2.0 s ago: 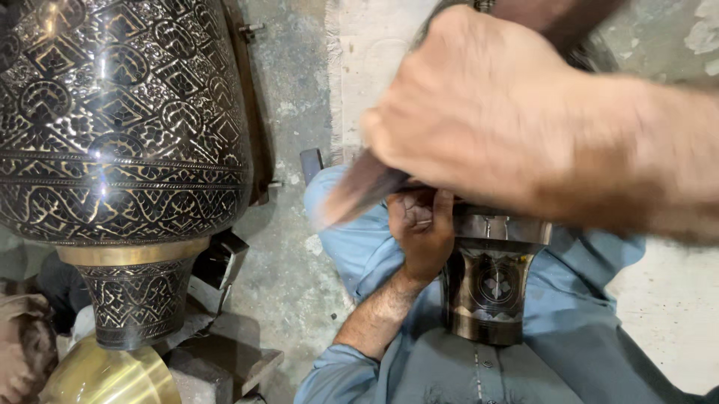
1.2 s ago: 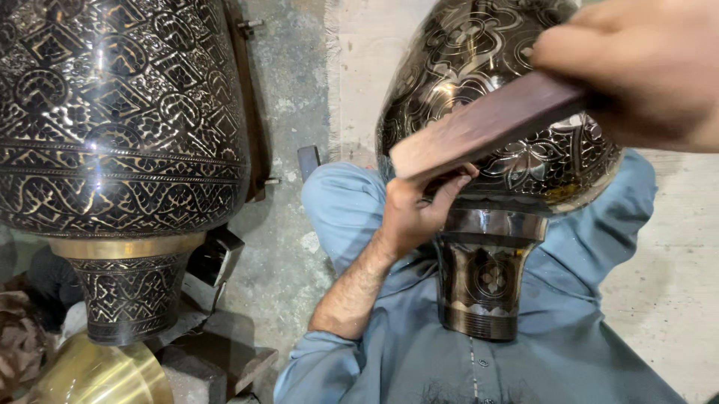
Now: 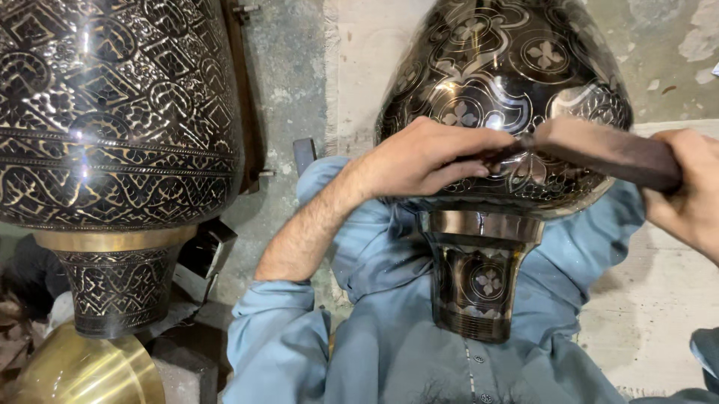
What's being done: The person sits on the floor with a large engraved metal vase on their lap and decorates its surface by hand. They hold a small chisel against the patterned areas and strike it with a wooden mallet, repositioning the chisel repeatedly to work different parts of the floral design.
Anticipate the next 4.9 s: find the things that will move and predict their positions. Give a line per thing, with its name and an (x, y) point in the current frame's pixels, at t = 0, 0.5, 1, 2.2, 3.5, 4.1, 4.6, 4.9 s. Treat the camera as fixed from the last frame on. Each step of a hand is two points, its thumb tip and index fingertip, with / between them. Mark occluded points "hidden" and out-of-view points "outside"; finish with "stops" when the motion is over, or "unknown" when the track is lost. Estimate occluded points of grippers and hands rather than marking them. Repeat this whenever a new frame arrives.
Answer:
wooden mallet stick: (616, 153) (660, 131) (539, 96) (436, 104) (608, 139) (701, 220) (617, 129) (551, 67)
small metal chisel: (508, 151) (515, 151) (457, 159) (437, 162) (521, 151) (541, 179) (495, 146) (450, 142)
left hand: (481, 173)/(509, 140) (484, 174)/(512, 142) (461, 170)/(457, 142) (458, 169)/(444, 155) (496, 170)/(533, 140) (494, 181)/(547, 169) (478, 165)/(501, 128) (461, 163)/(455, 129)
right hand: (640, 173)/(650, 139) (659, 148)/(657, 115) (616, 103)/(585, 59) (476, 80)/(476, 45) (642, 181)/(643, 146) (634, 205)/(669, 185) (640, 140)/(652, 98) (604, 93)/(589, 56)

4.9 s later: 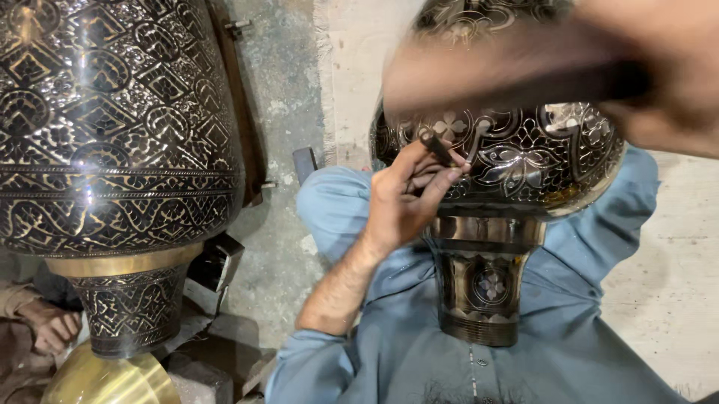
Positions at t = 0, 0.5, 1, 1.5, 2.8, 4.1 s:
wooden mallet stick: (539, 70) (466, 76) (523, 91) (496, 83) (479, 137) (591, 201)
small metal chisel: (442, 150) (424, 164) (433, 162) (447, 161) (451, 178) (536, 213)
left hand: (454, 171)/(446, 137) (447, 174)/(429, 156) (450, 178)/(437, 155) (454, 179)/(449, 151) (462, 190)/(457, 174) (488, 209)/(539, 202)
right hand: (594, 93)/(576, 57) (518, 81)/(499, 51) (593, 77)/(581, 59) (588, 107)/(560, 70) (568, 137)/(531, 104) (601, 218)/(622, 206)

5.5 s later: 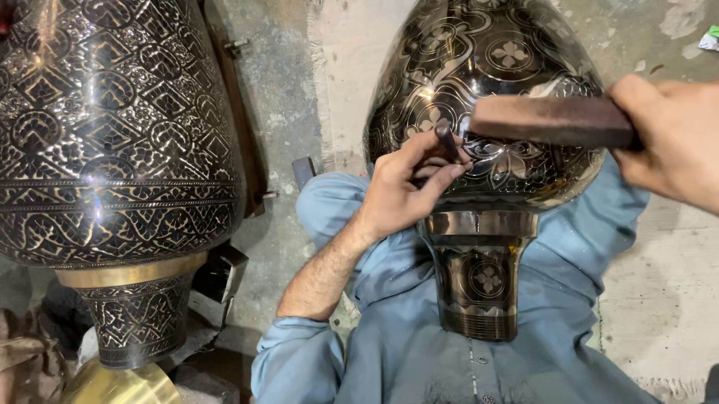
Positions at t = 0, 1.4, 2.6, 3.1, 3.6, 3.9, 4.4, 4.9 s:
wooden mallet stick: (564, 121) (636, 151) (621, 154) (567, 85) (437, 44) (430, 83) (469, 55) (598, 82)
small metal chisel: (451, 144) (501, 164) (514, 165) (432, 129) (420, 147) (422, 151) (444, 138) (483, 133)
left hand: (454, 172)/(452, 135) (471, 183)/(495, 156) (475, 179)/(511, 159) (445, 155)/(438, 115) (445, 162)/(425, 147) (448, 164)/(428, 146) (455, 160)/(444, 124) (474, 159)/(486, 114)
right hand: (615, 144)/(611, 105) (636, 162)/(637, 127) (648, 179)/(654, 155) (627, 107)/(627, 76) (510, 75)/(479, 15) (465, 40)/(456, 25) (540, 67)/(505, 37) (635, 99)/(640, 64)

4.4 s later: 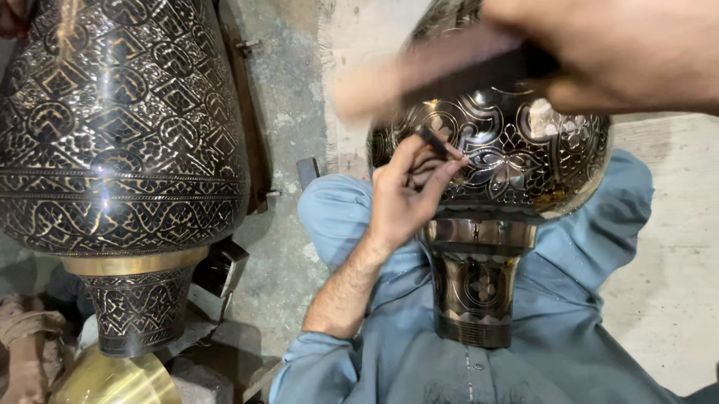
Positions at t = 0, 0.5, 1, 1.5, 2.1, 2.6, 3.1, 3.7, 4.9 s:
wooden mallet stick: (466, 65) (598, 97) (641, 135) (676, 119) (595, 145) (693, 184) (597, 109) (551, 80) (562, 32)
small metal chisel: (439, 145) (478, 142) (504, 160) (484, 159) (509, 153) (515, 167) (485, 145) (451, 146) (465, 133)
left hand: (450, 167)/(440, 131) (469, 167)/(481, 124) (477, 179)/(508, 148) (466, 179)/(490, 146) (474, 171)/(509, 144) (472, 174)/(514, 154) (466, 168)/(487, 131) (450, 169)/(442, 130) (462, 158)/(461, 116)
right hand: (536, 80)/(502, 49) (633, 115)/(640, 81) (619, 153)/(642, 143) (632, 159)/(627, 131) (616, 184)/(629, 156) (637, 186)/(659, 182) (623, 129)/(625, 104) (614, 95)/(562, 52) (588, 83)/(569, 48)

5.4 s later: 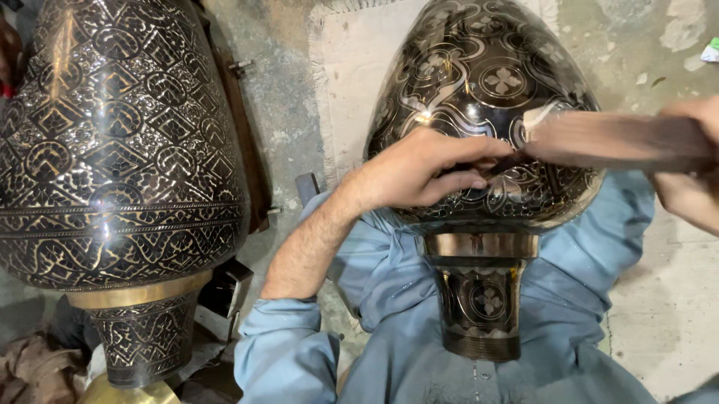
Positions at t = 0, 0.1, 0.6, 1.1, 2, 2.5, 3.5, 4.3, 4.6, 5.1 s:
wooden mallet stick: (629, 141) (689, 154) (673, 253) (610, 198) (691, 176) (668, 164) (542, 107) (421, 98) (509, 58) (595, 133)
small metal chisel: (508, 162) (520, 165) (528, 212) (534, 203) (518, 170) (506, 154) (415, 159) (415, 159) (450, 141) (494, 138)
left hand: (481, 182)/(508, 150) (485, 185)/(521, 154) (491, 212)/(534, 204) (488, 199)/(540, 192) (475, 179)/(516, 159) (471, 178)/(500, 145) (438, 175)/(422, 154) (440, 172)/(422, 154) (452, 167)/(444, 127) (470, 163)/(494, 132)
right hand: (633, 152)/(642, 132) (633, 169)/(646, 158) (630, 224)/(660, 218) (610, 221)/(637, 207) (639, 187)/(651, 191) (652, 141)/(661, 153) (604, 125)/(588, 83) (442, 78)/(453, 67) (572, 69)/(542, 39) (632, 173)/(627, 135)

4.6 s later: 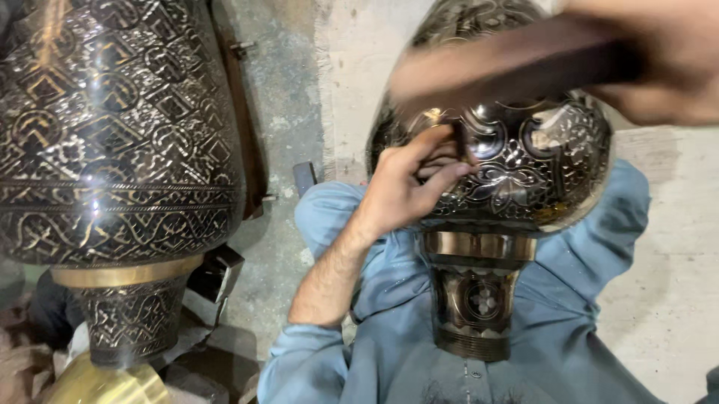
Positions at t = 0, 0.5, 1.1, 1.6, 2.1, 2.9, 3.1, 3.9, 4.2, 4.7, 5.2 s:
wooden mallet stick: (528, 62) (602, 145) (606, 141) (699, 147) (684, 179) (702, 130) (625, 119) (634, 104) (666, 44) (491, 58) (416, 120)
small metal chisel: (461, 144) (508, 145) (496, 117) (550, 135) (544, 134) (537, 128) (528, 127) (526, 125) (497, 110) (432, 134) (410, 162)
left hand: (460, 170)/(456, 128) (480, 169)/(509, 138) (482, 149)/(501, 109) (506, 156)/(553, 131) (503, 157)/(550, 124) (497, 156)/(538, 121) (496, 154)/(533, 118) (487, 151)/(527, 120) (479, 144)/(499, 98) (448, 155)/(437, 129) (421, 169)/(405, 150)
right hand: (592, 78)/(565, 45) (634, 188)/(634, 150) (625, 188)/(640, 134) (638, 181)/(655, 187) (670, 161)/(669, 182) (643, 153)/(656, 160) (631, 154)/(659, 145) (634, 144)/(660, 132) (628, 106)/(647, 102) (526, 16)/(516, 29) (514, 96)/(512, 74)

